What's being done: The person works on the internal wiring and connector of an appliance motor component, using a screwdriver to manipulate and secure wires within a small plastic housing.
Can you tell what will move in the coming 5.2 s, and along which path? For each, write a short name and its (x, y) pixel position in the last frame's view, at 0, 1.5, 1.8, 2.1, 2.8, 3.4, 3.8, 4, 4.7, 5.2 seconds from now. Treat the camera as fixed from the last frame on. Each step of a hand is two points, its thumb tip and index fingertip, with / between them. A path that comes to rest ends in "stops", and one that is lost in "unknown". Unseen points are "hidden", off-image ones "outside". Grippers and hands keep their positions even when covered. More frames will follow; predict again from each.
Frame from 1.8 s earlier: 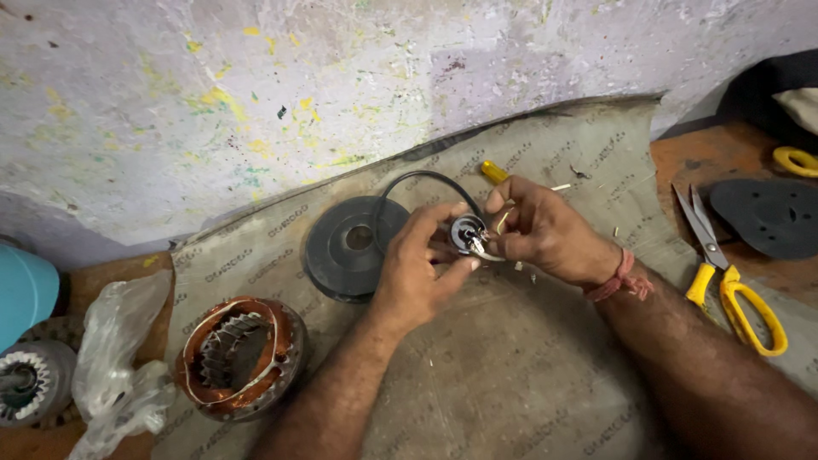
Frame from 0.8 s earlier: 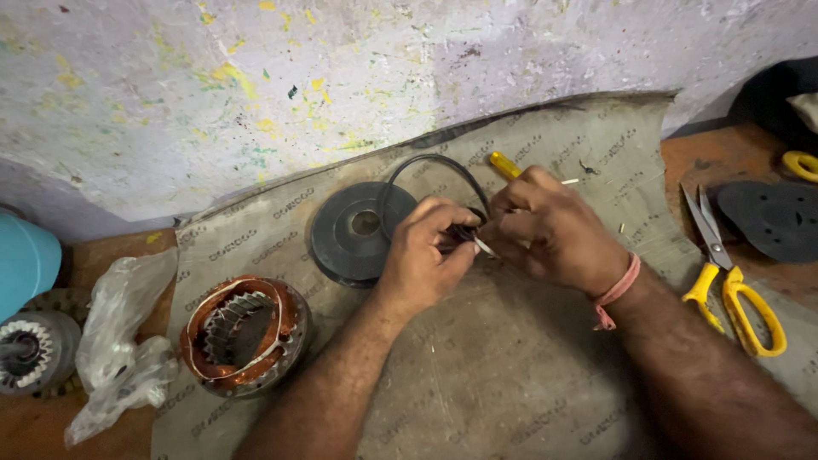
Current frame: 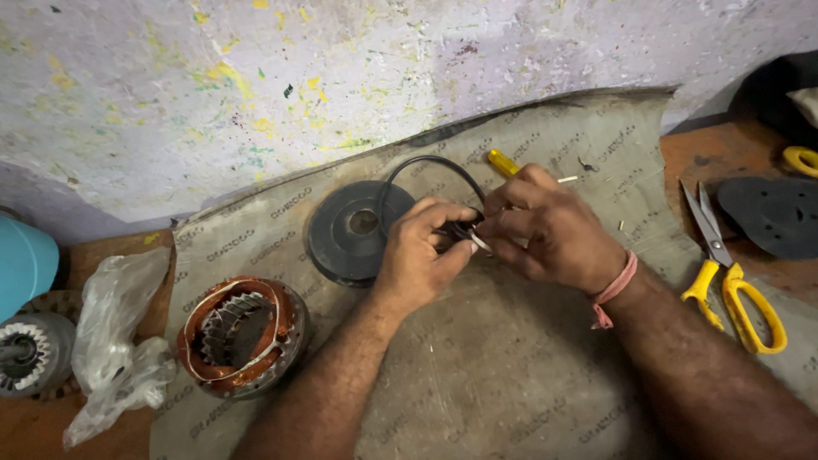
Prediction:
round black connector housing with wires: (461, 230) (462, 231) (464, 234) (467, 235) (465, 246) (478, 282) (485, 288) stops
black power cord: (428, 157) (426, 161) (426, 157) (425, 157) (431, 154) (433, 168) (427, 177) (434, 184) (430, 185) (428, 188)
left hand: (470, 243)/(472, 215) (466, 244)/(474, 209) (468, 248)/(476, 212) (466, 251)/(475, 213) (464, 263)/(474, 219) (489, 317)/(479, 256) (486, 308)/(487, 265) (487, 307)/(487, 267) (483, 312)/(472, 275) (484, 315)/(471, 280)
right hand: (492, 248)/(485, 235) (488, 248)/(488, 233) (496, 241)/(496, 233) (497, 244)/(496, 234) (522, 196)/(526, 198) (532, 242)/(531, 240) (524, 296)/(522, 299) (517, 285)/(517, 290) (513, 291)/(515, 300) (517, 290)/(515, 298)

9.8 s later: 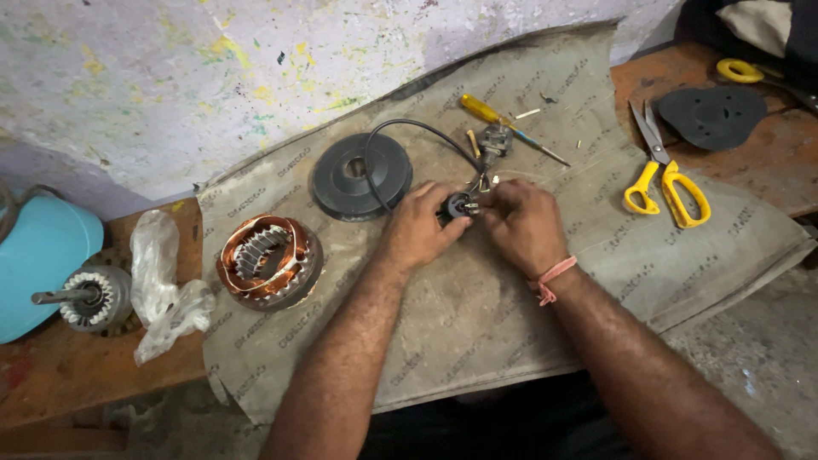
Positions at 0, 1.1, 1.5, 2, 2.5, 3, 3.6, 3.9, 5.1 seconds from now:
round black connector housing with wires: (458, 204) (461, 206) (464, 210) (464, 207) (463, 201) (473, 214) (476, 209) (474, 211) (469, 204)
left hand: (466, 221)/(460, 186) (467, 224)/(458, 191) (469, 227)/(463, 189) (471, 220)/(461, 185) (476, 214)/(454, 181) (494, 235)/(461, 202) (479, 218)/(472, 201) (479, 221)/(470, 205) (466, 214)/(463, 192)
right hand: (487, 213)/(483, 200) (485, 211)/(484, 196) (487, 206)/(491, 201) (490, 204)/(488, 201) (500, 197)/(514, 161) (486, 206)/(481, 176) (488, 208)/(483, 180) (489, 209)/(484, 181) (485, 209)/(495, 187)

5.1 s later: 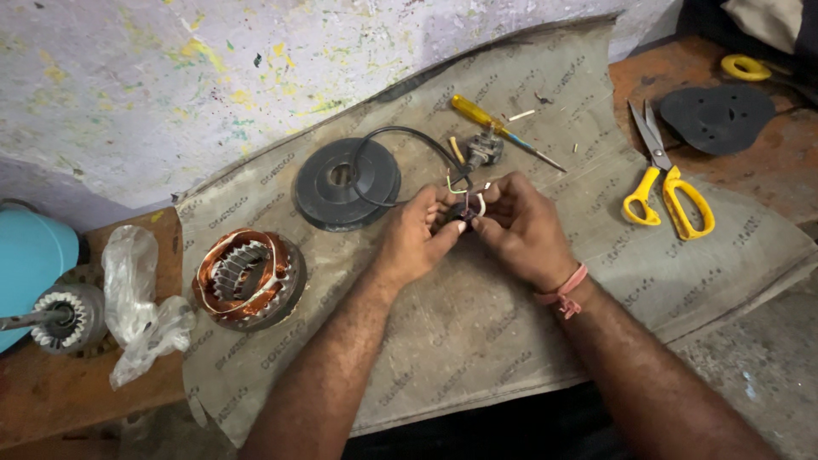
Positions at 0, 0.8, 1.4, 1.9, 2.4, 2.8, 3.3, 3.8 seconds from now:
left hand: (458, 227)/(455, 204) (451, 223)/(454, 203) (474, 238)/(464, 197) (476, 239)/(463, 201) (473, 244)/(472, 204) (468, 234)/(460, 195) (467, 232)/(454, 199) (467, 234)/(455, 199)
right hand: (478, 222)/(488, 200) (472, 229)/(485, 203) (487, 211)/(494, 182) (485, 212)/(489, 188) (487, 219)/(488, 192) (476, 214)/(488, 184) (472, 229)/(475, 202) (470, 228)/(473, 206)

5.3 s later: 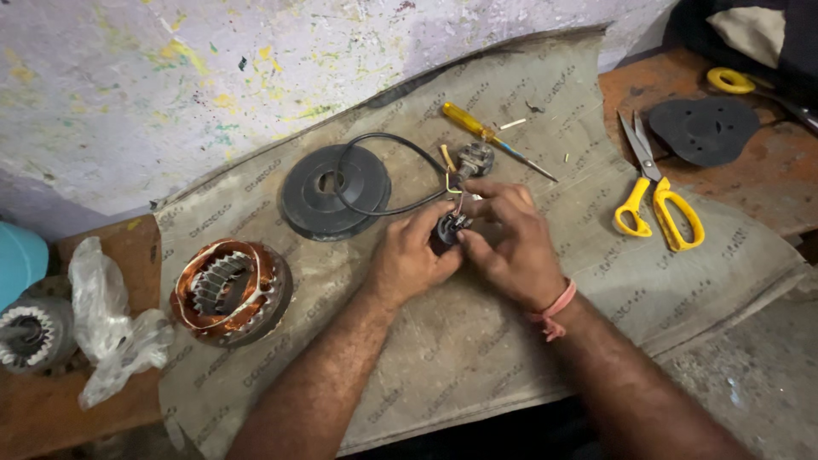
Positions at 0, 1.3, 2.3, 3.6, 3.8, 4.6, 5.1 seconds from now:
right hand: (465, 235)/(470, 210) (460, 236)/(465, 210) (460, 236)/(467, 218) (473, 227)/(473, 183) (472, 226)/(472, 190) stops

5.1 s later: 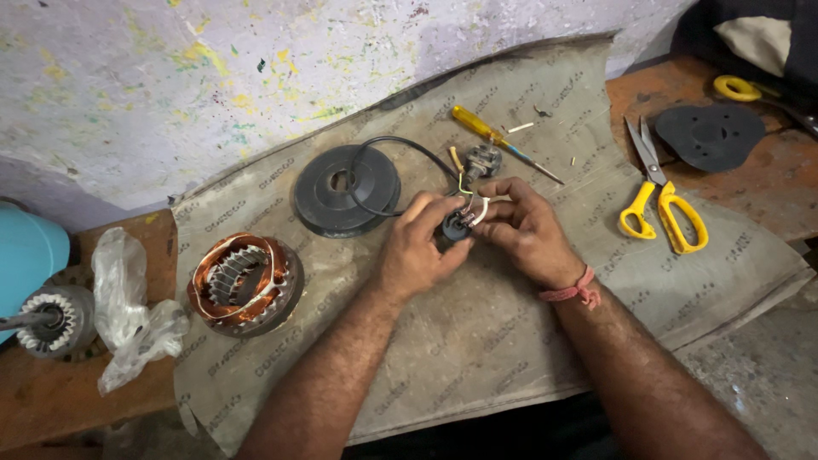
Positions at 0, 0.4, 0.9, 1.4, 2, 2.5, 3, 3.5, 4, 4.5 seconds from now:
round black connector housing with wires: (455, 226) (455, 228) (457, 227) (437, 204) (420, 182) (419, 171) (415, 168) (418, 170) (419, 170) (424, 174)
yellow-handled screwdriver: (496, 138) (496, 138) (496, 138) (496, 138) (502, 117) (587, 136) (526, 151) (519, 160) (557, 96) (520, 98)
black power cord: (387, 138) (387, 137) (389, 137) (382, 127) (387, 112) (393, 101) (383, 102) (380, 107) stops
left hand: (465, 241)/(461, 199) (467, 244)/(461, 199) (469, 244)/(461, 200) (442, 222)/(441, 175) (427, 197)/(434, 160) (437, 188)/(434, 163) (433, 177)/(425, 149) (436, 181)/(436, 155) (430, 180)/(427, 147) (442, 188)/(430, 120)
right hand: (483, 226)/(482, 194) (482, 228)/(481, 194) (491, 225)/(484, 194) (526, 148)/(530, 132) (524, 150)/(527, 136) (516, 157)/(523, 146) (483, 183)/(477, 172) (472, 190)/(465, 175) (549, 118)/(535, 115) (540, 130)/(552, 111)

